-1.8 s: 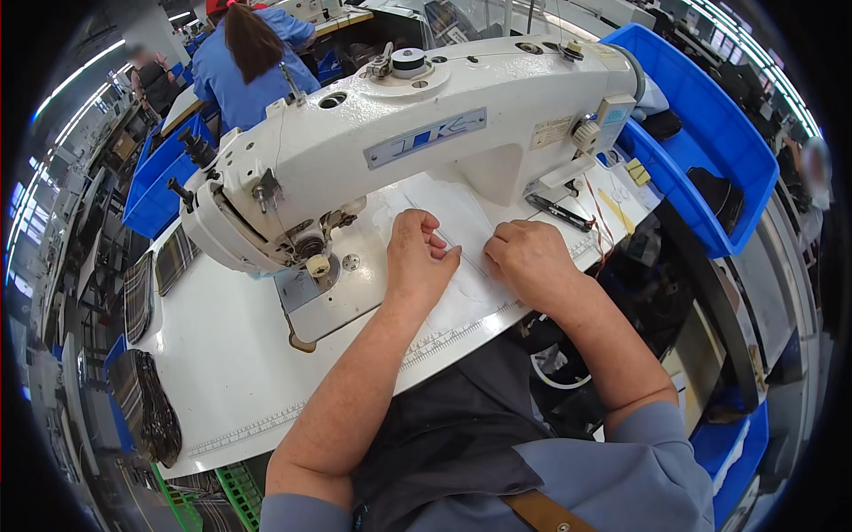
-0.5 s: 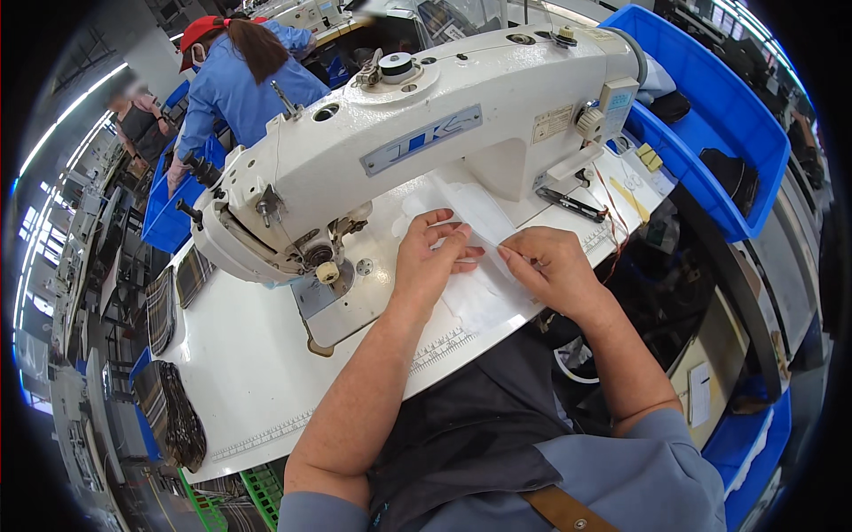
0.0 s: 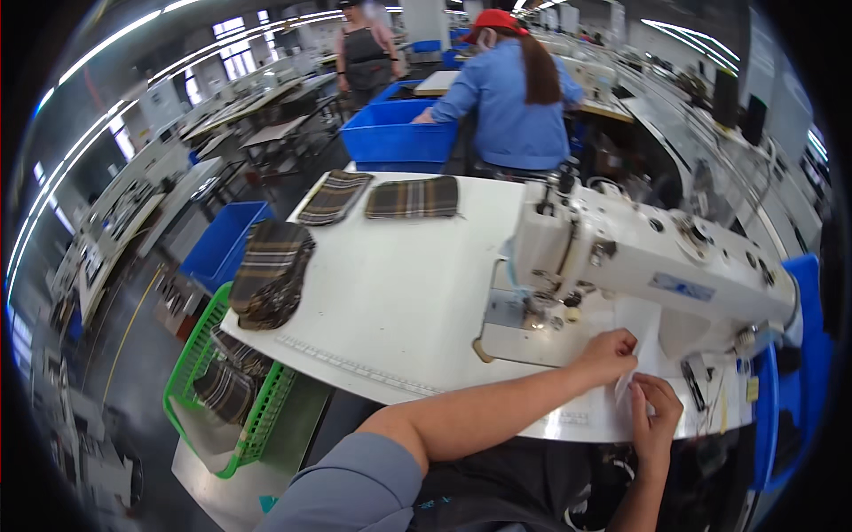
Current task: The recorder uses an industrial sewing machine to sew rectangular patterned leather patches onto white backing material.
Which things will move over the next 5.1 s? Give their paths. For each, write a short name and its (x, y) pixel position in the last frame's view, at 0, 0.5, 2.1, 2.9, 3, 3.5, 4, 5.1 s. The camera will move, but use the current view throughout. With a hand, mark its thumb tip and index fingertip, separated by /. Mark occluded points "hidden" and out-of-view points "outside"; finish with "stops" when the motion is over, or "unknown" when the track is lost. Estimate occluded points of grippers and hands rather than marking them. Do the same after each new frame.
white backing sheet: (631, 367) (647, 333) (319, 299) (445, 370) (449, 371) (459, 369) (452, 383) (461, 387)
left hand: (632, 360)/(635, 349) (641, 357)/(649, 341) (314, 376)/(301, 363) (466, 431)/(480, 409) (473, 431)/(486, 410) (491, 433)/(504, 413) (487, 452)/(501, 436) (278, 303)/(277, 295)
right hand: (639, 389)/(636, 386) (647, 372)/(656, 370) (684, 357)/(694, 343) (492, 371)/(492, 334) (495, 369)/(493, 333) (490, 355)/(496, 320) (489, 361)/(503, 333) (497, 366)/(492, 339)

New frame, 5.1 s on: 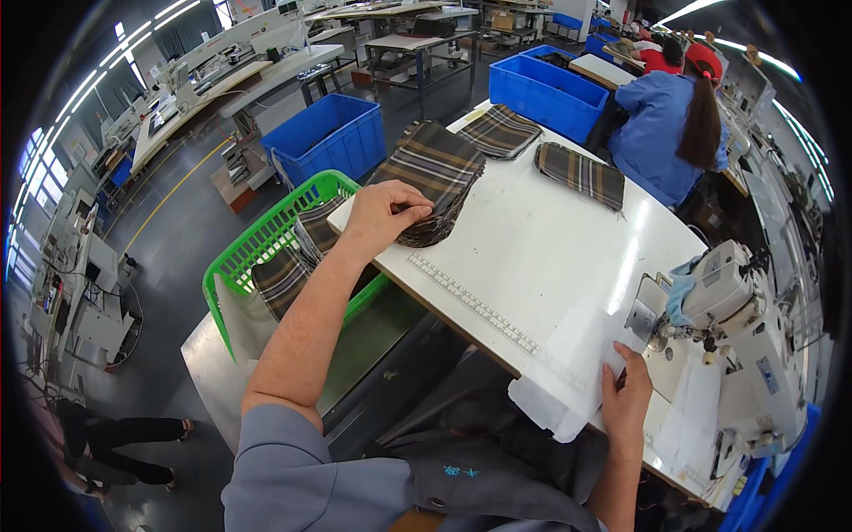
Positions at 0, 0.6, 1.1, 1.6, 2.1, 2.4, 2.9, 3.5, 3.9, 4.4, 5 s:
white backing sheet: (570, 375) (564, 374) (565, 373) (565, 374) (564, 375) (558, 375) (566, 381) (625, 372) (623, 397) (621, 403) hidden
brown plaid patch: (426, 166) (430, 168) (429, 167) (433, 168) (429, 163) (416, 165) (485, 158) (588, 397) (583, 424) (568, 429) (582, 421)
left hand: (426, 213)/(426, 204) (424, 222)/(421, 205) (420, 215)/(418, 204) (425, 212)/(421, 200) (413, 201)/(413, 194) (399, 211)/(403, 199) (479, 221)/(495, 207) (609, 399)/(637, 359) (613, 415)/(607, 405) (601, 406)/(610, 397) (617, 400)/(612, 391)
right hand: (609, 370)/(619, 344) (602, 375)/(613, 350) (603, 376)/(613, 351) (601, 377)/(611, 352) (602, 377)/(611, 353) (599, 371)/(605, 348) (612, 376)/(607, 361) (610, 403)/(616, 399) (607, 424)/(615, 423) (606, 425)/(610, 420) (614, 422)/(621, 422)

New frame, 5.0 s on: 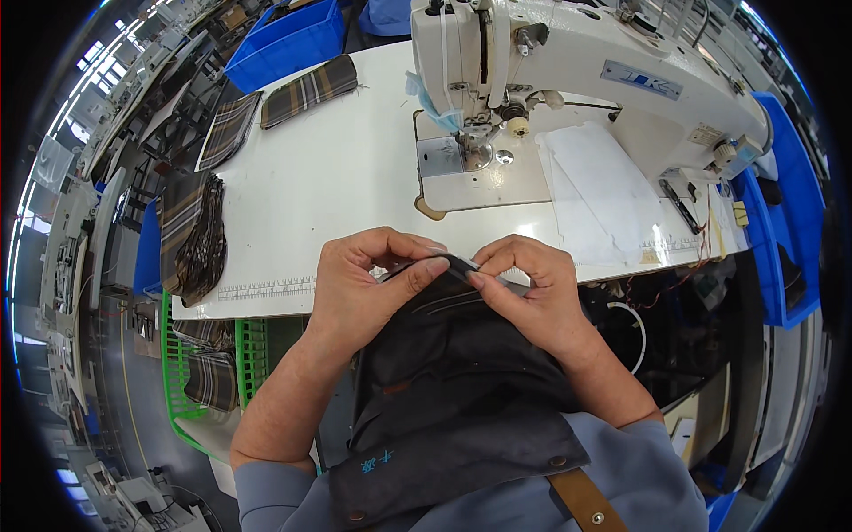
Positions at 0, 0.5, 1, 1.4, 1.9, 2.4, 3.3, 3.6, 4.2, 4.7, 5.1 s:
white backing sheet: hidden hidden hidden hidden hidden (481, 293) (467, 264) (466, 252) hidden hidden hidden
brown plaid patch: (439, 306) (443, 304) (442, 296) (439, 294) (432, 295) (417, 259) (421, 228) (420, 197) (427, 199) stops
left hand: (440, 264)/(429, 259) (436, 263)/(420, 261) (431, 258)/(430, 240) (427, 248)/(427, 234) (425, 239)/(425, 235) (430, 176)/(426, 174) (454, 148)/(442, 130) (452, 223)/(444, 195) (456, 264)/(461, 257) (454, 266)/(461, 257) (456, 275)/(467, 264)
right hand: (475, 282)/(482, 276) (473, 282)/(483, 279) (474, 271)/(480, 271) (472, 268)/(479, 267) (467, 264)/(476, 263) (474, 221)/(456, 205) (485, 195)/(467, 181) (485, 195)/(469, 173) (493, 291)/(487, 260) (489, 302)/(482, 272) (492, 299)/(482, 271)

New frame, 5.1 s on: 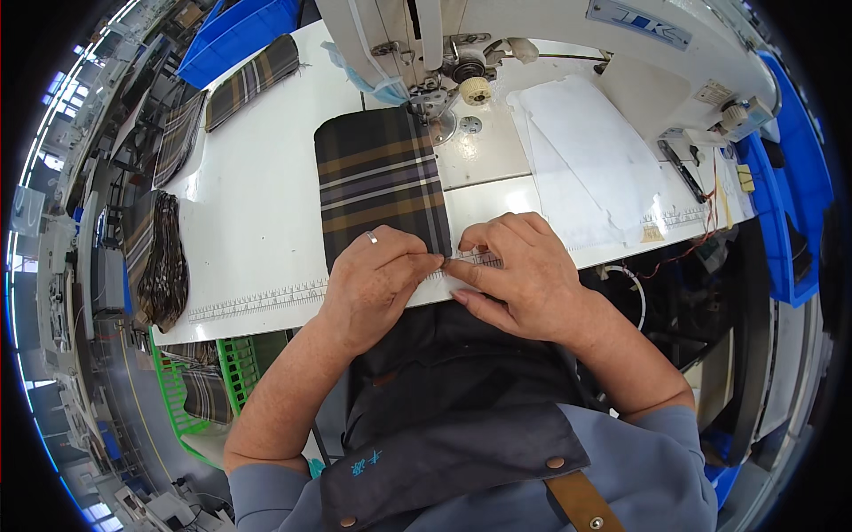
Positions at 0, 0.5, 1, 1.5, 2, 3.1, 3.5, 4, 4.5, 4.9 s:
brown plaid patch: (382, 186) (383, 188) (379, 188) (375, 177) (370, 144) (343, 172) (349, 174) (347, 164) (341, 145) (330, 135)
left hand: (425, 271)/(436, 258) (427, 275)/(443, 263) (426, 259)/(427, 246) (427, 244)/(443, 213) (424, 215)/(430, 200) (422, 181)/(413, 127) (425, 192)/(422, 137) (422, 183)/(420, 136) (409, 181)/(425, 162) (409, 154)/(420, 135)
right hand: (468, 295)/(453, 266) (472, 293)/(463, 265) (460, 261)/(452, 241) (466, 265)/(460, 255) (461, 208)/(455, 196) (458, 163)/(453, 141) (455, 170)/(446, 151) (449, 177)/(444, 147) (452, 174)/(445, 153) (449, 170)/(440, 141)

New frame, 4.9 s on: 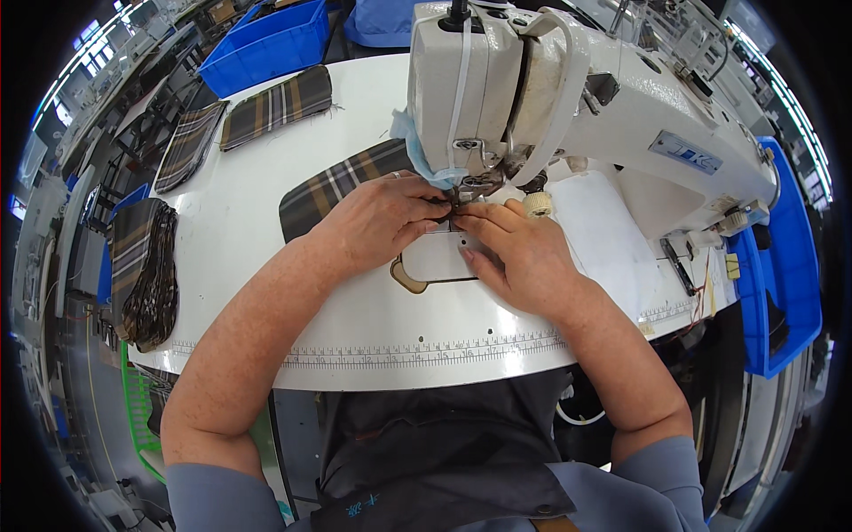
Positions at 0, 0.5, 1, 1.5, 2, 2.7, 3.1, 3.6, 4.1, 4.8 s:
brown plaid patch: (357, 193) (402, 277) (406, 265) (404, 206) (381, 164) (367, 243) (370, 243) (376, 220) (354, 217) (344, 253)
left hand: (432, 228)/(445, 210) (457, 292)/(446, 214) (438, 363)/(463, 327) (436, 291)/(453, 275) (429, 226)/(443, 212) (447, 254)/(448, 212) (447, 252)/(447, 212) (426, 269)/(444, 258) (437, 221)/(442, 203) (441, 241)/(439, 201)

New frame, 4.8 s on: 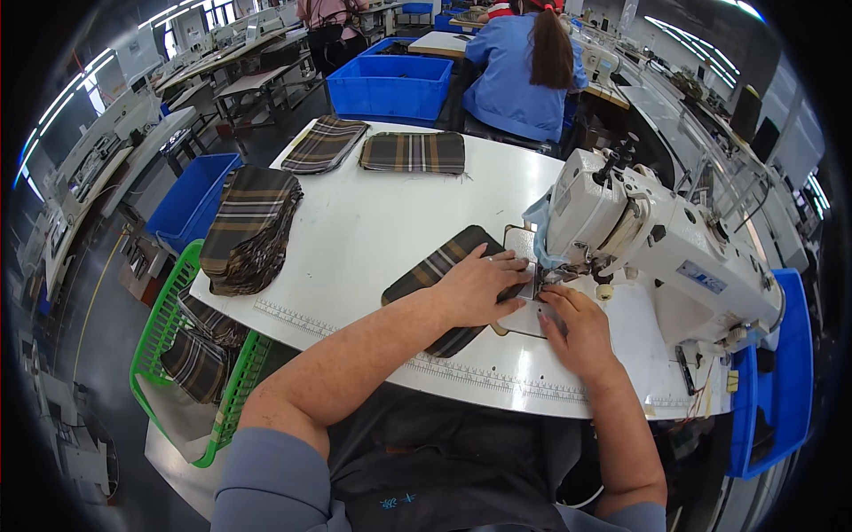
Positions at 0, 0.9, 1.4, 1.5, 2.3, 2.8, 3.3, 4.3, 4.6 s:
brown plaid patch: (450, 290) (454, 280) (434, 345) (432, 309) (416, 150) stops
white backing sheet: (639, 339) (639, 339) (639, 339) (639, 339) (639, 339) (639, 339) (639, 339) (634, 354) (675, 408)
left hand: (520, 306)/(525, 277) (458, 350)/(452, 279) (406, 375)/(430, 365) (400, 330)/(413, 325) (416, 175)/(421, 157) (483, 346)/(486, 283) (540, 413)/(564, 377) (587, 423)/(605, 353) (595, 425)/(619, 338)
right hand: (546, 318)/(546, 297) (544, 317)/(545, 298) (545, 322)/(545, 300) (545, 321)/(545, 300) (545, 320)/(545, 299) (549, 323)/(549, 308) (632, 392)/(641, 382) (659, 356)/(667, 341) (675, 411)/(677, 400)

